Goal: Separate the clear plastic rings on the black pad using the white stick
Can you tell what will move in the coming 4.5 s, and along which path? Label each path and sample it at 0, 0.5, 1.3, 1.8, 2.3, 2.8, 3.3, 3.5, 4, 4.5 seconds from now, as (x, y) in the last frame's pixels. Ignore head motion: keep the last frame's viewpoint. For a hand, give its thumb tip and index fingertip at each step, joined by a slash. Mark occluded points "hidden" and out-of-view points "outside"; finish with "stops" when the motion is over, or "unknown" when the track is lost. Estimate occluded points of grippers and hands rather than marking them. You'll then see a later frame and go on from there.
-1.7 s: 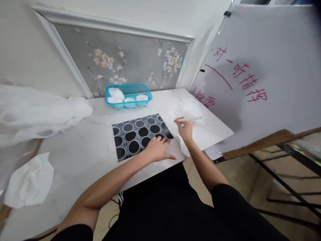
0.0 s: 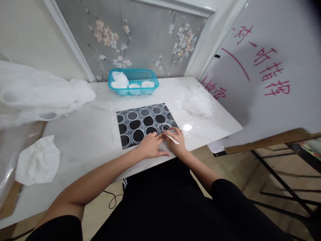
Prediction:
thin white stick: (172, 139) (176, 112) (177, 122) (172, 126) (173, 127) (174, 132) (180, 124) (178, 127) (177, 131) (183, 95)
left hand: (170, 156)/(166, 139) (169, 153)/(165, 141) (165, 142)/(162, 138) (168, 147)/(164, 139) (168, 147)/(165, 139) (170, 152)/(166, 140) (168, 149)/(167, 140) stops
right hand: (166, 135)/(162, 135) (172, 112)/(172, 118) (171, 124)/(170, 126) (166, 129)/(166, 132) (166, 129)/(166, 132) (170, 127)/(168, 125) (171, 128)/(168, 129) (169, 132)/(166, 132) (167, 134)/(164, 137) (177, 97)/(175, 100)

